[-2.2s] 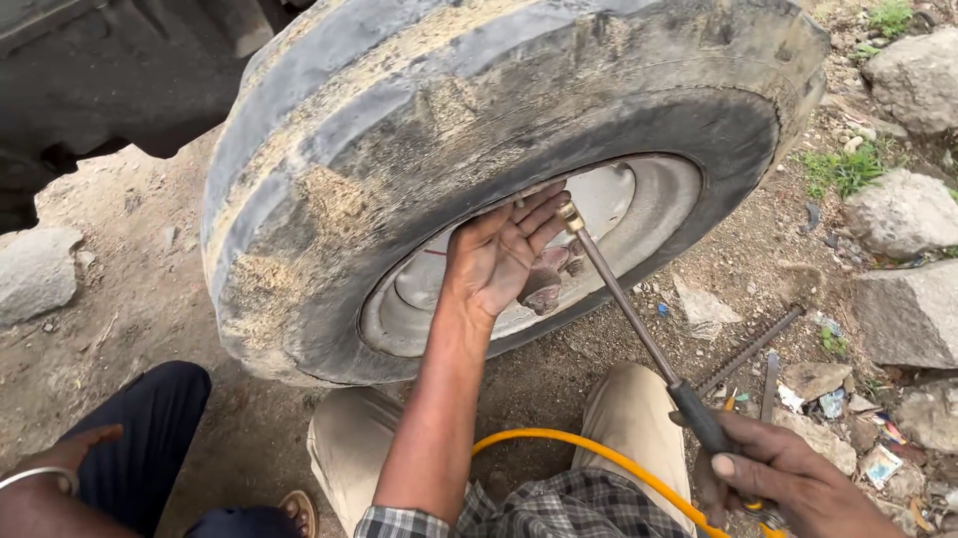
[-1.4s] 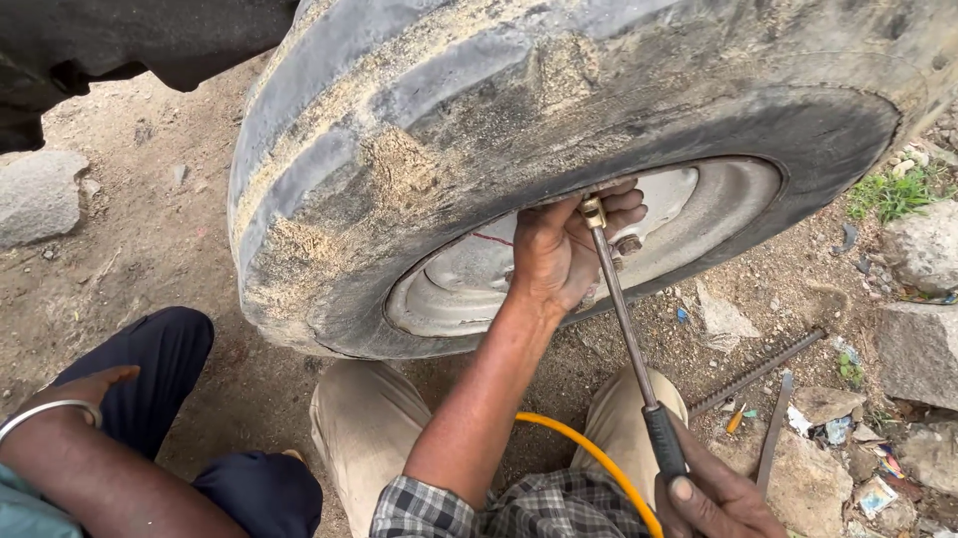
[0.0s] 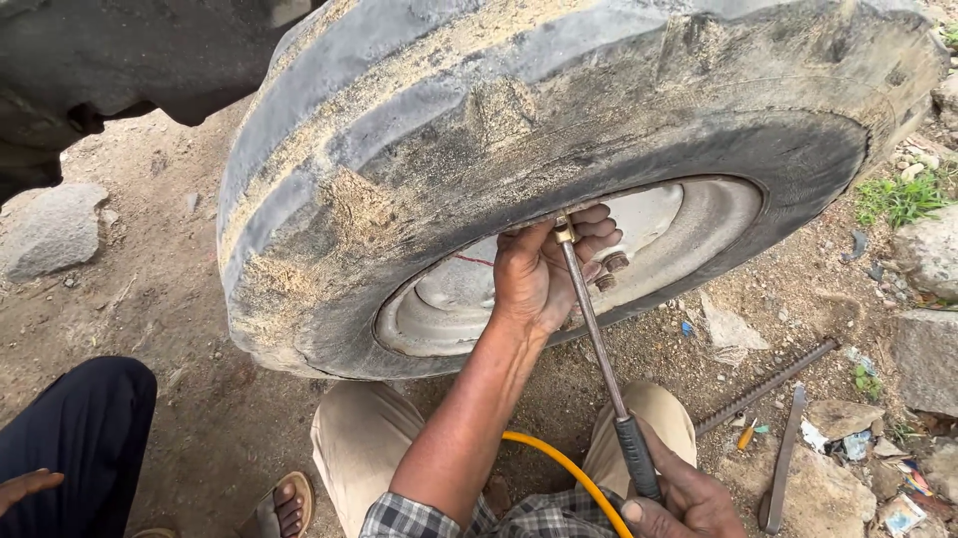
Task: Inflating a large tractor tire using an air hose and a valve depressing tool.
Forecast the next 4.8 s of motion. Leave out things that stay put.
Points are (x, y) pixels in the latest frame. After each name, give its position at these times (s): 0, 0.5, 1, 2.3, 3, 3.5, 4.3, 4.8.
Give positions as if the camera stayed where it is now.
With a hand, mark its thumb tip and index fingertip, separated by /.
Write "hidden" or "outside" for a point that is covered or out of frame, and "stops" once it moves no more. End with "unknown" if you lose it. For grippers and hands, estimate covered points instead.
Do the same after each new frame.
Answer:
left hand: (550, 208)/(581, 206) (553, 210)/(579, 206) (560, 206)/(581, 212) (567, 199)/(592, 200) (568, 215)/(588, 225) (571, 213)/(598, 225) (563, 222)/(591, 236) (531, 103)/outside
right hand: (628, 499)/(634, 431) (628, 496)/(636, 426) (621, 495)/(611, 414) (629, 503)/(611, 425) (628, 504)/(612, 428) (610, 478)/(598, 416) (595, 405)/(593, 321) (602, 438)/(593, 321)

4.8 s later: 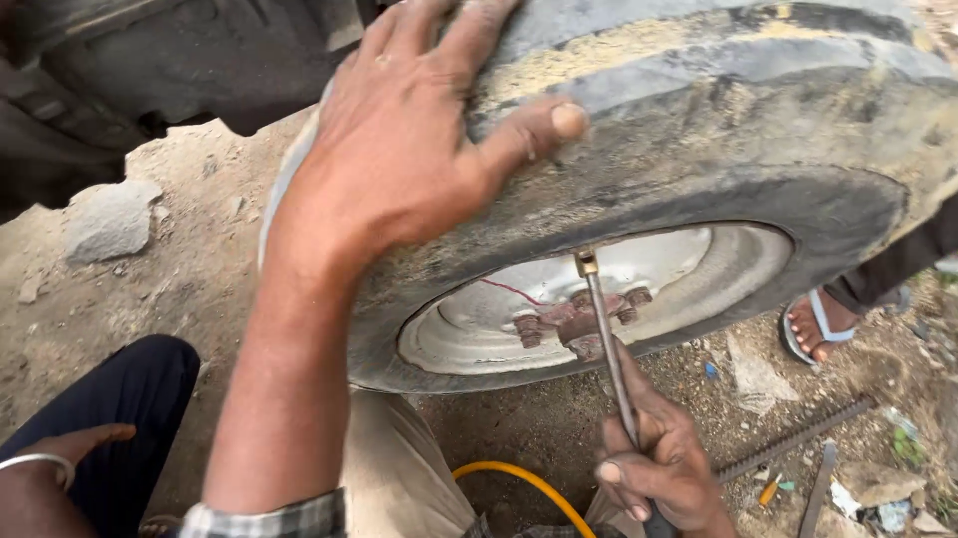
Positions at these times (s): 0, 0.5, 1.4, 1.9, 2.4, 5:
air inflator wand with black grip and yellow hose: (636, 445) (634, 438) (631, 427) (628, 427) (637, 416) (639, 417)
left hand: (556, 118)/outside (568, 145)/outside (574, 140)/(502, 24) unknown
right hand: (605, 463)/(604, 342) (600, 449)/(602, 334) (597, 439)/(606, 327) (595, 437)/(603, 328) (626, 389)/(618, 315) (623, 397)/(617, 330)

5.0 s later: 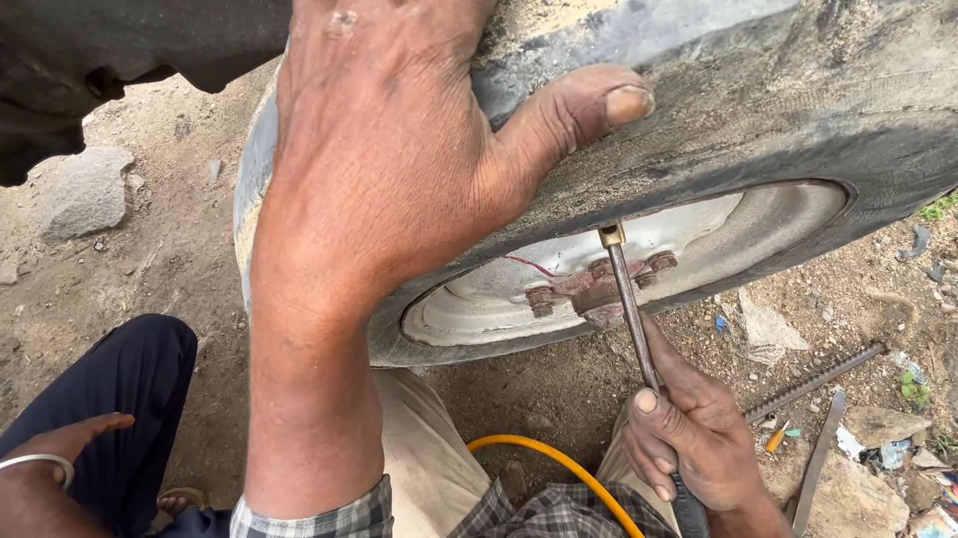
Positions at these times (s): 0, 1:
left hand: (595, 133)/outside (598, 112)/(523, 49)

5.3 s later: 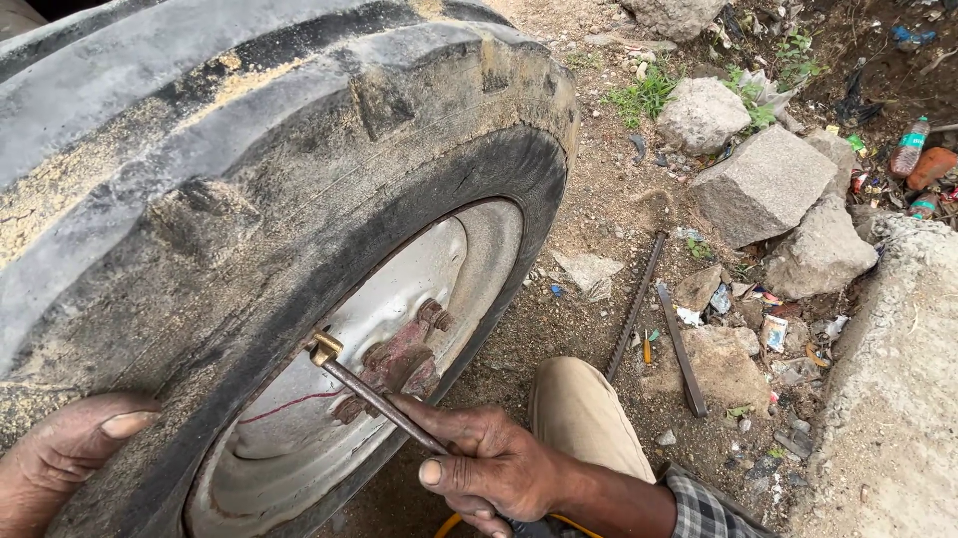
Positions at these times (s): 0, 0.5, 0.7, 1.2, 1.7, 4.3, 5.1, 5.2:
air inflator wand with black grip and yellow hose: (448, 454) (451, 451) (450, 450) (450, 449) (453, 450) (458, 446) (468, 442) (469, 442)
right hand: (429, 466)/(385, 404) (435, 459)/(390, 396) (433, 461)/(391, 397) (430, 458)/(390, 396) (431, 455)/(390, 397) (439, 453)/(397, 393) (449, 450)/(407, 397) (450, 447)/(408, 394)

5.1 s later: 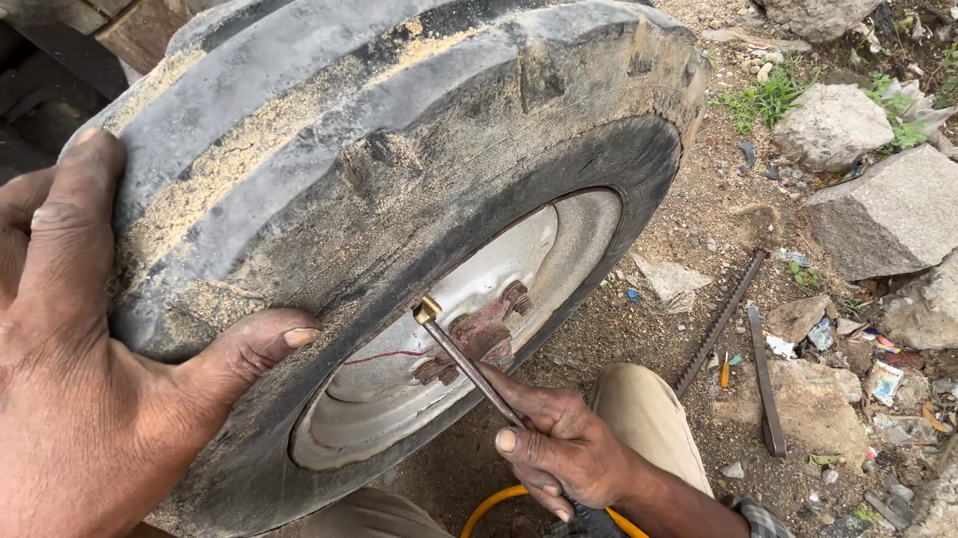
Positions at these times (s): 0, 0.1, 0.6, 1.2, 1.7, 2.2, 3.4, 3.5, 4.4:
air inflator wand with black grip and yellow hose: (522, 427) (524, 427) (657, 439) (709, 336) (719, 326) (694, 330) (654, 300) stops
left hand: (305, 336)/(87, 146) (302, 331)/(84, 142) (212, 281)/(98, 150) (406, 352)/(402, 321) (347, 302)/(367, 284) (335, 304)/(355, 303) (340, 306)/(360, 311) (337, 307)/(361, 314) (349, 314)/(369, 315)
right hand: (504, 431)/(468, 371) (506, 429)/(470, 368) (639, 421)/(605, 348) (714, 402)/(711, 342) (725, 383)/(728, 355) (714, 387)/(720, 370) (661, 359)/(654, 361) (663, 360)/(656, 363) (666, 362)/(665, 361)

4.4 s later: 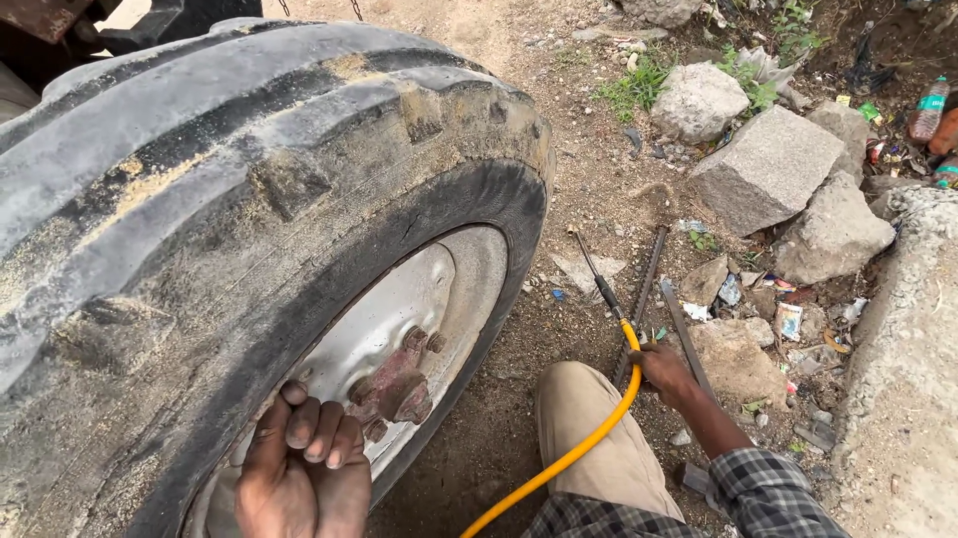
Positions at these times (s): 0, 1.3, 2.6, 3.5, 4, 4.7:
left hand: (271, 402)/(292, 397) (280, 393)/(306, 382) (283, 395)/(305, 387) (263, 412)/(276, 385) (268, 420)/(274, 398) (281, 415)/(284, 392)

